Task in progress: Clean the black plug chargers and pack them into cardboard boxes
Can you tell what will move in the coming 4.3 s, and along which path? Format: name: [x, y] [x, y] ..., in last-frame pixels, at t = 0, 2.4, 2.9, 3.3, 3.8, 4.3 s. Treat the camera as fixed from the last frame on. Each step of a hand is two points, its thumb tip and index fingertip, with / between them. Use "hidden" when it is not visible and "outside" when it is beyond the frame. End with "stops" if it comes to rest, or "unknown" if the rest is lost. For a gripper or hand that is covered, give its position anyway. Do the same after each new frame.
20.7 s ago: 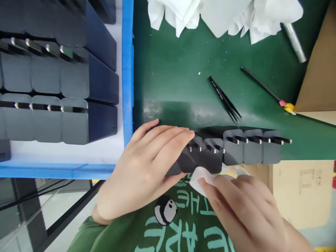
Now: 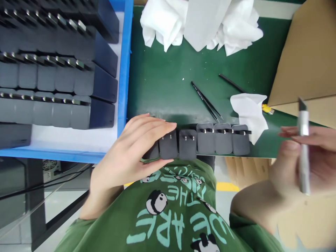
group of three black plug chargers: [169, 145] [160, 143] stops
left hand: [171, 156]/[174, 127] [166, 157]/[163, 118] [147, 159]/[123, 97] [147, 152]/[126, 105] [139, 135]/[130, 105] [144, 135]/[139, 107]

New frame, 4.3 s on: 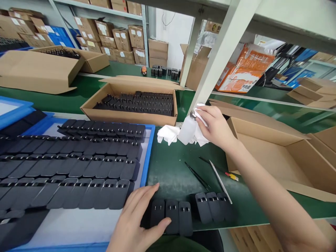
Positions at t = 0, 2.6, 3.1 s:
white cleaning wipe: [200, 113] hidden [207, 120]
left hand: [162, 209]/[159, 185] [173, 240]/[169, 190] [172, 230]/[172, 197]

